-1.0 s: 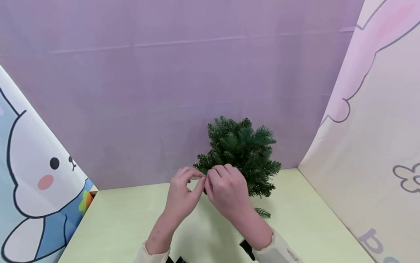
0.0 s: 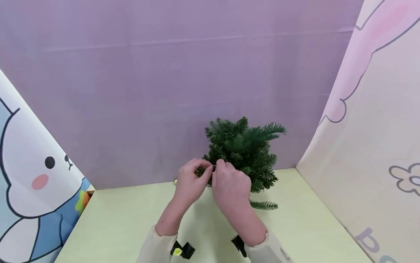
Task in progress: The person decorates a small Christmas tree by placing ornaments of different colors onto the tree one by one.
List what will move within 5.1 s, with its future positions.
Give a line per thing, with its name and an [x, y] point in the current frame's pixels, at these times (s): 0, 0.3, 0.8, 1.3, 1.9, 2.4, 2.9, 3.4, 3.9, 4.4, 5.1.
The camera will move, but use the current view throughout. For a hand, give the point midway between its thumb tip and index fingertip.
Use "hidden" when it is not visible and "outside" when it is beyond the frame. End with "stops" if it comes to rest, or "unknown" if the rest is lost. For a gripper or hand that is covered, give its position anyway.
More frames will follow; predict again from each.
small potted Christmas tree: [239, 158] [239, 158] [239, 158] [239, 158] [239, 158] [239, 158] [239, 158] [239, 158] [238, 163] [234, 163] [232, 163]
red ball ornament: hidden hidden hidden hidden [210, 184] [208, 186] [209, 187] [210, 176] stops

